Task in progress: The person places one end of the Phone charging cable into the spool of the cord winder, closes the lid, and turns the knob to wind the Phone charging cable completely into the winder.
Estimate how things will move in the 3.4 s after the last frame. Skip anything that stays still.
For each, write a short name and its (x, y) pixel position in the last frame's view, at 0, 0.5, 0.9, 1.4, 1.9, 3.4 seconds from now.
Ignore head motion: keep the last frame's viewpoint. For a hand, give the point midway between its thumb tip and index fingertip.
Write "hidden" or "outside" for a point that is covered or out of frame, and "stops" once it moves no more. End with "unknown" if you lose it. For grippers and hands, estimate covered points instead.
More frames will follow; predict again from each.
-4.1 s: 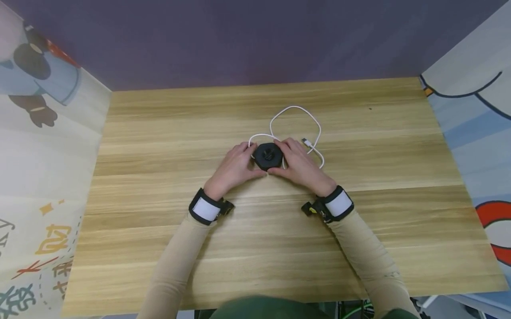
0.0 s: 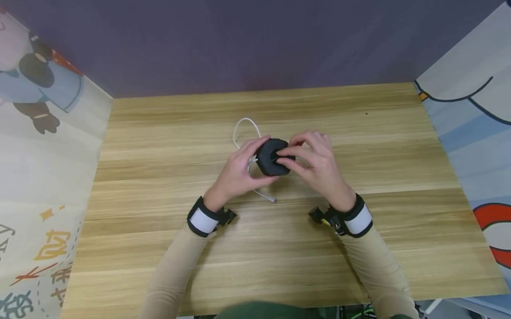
white phone charging cable: hidden (241, 121) (241, 122) (234, 126) (227, 137) (233, 134)

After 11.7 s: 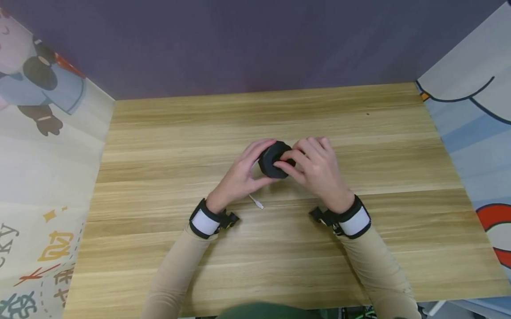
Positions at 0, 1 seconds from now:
white phone charging cable: (255, 201) (254, 172)

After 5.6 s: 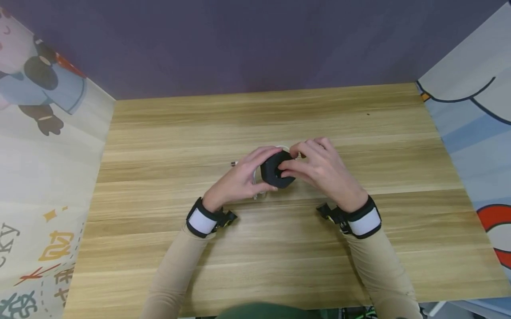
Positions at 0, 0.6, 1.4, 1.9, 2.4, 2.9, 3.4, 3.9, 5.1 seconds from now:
black round cord winder: (276, 169) (274, 165) (272, 161) (271, 159) (272, 157) (273, 157) (273, 156) (273, 156) (276, 169)
left hand: (283, 169) (280, 165) (280, 162) (279, 161) (280, 159) (281, 159) (281, 158) (279, 158) (283, 169)
right hand: (285, 171) (283, 164) (283, 161) (284, 159) (286, 158) (287, 159) (287, 159) (288, 156) (290, 170)

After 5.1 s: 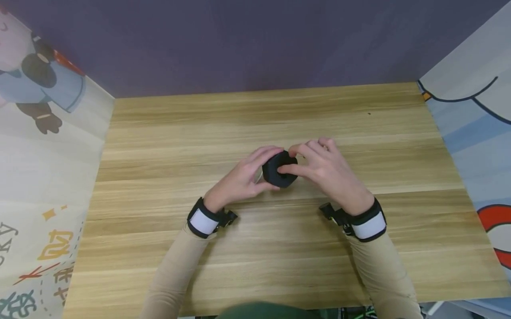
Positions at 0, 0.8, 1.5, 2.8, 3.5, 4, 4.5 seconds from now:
black round cord winder: (277, 169) (277, 169) (273, 163) stops
right hand: (291, 170) (285, 170) (283, 164) (283, 163) (286, 163) (286, 163) (289, 160)

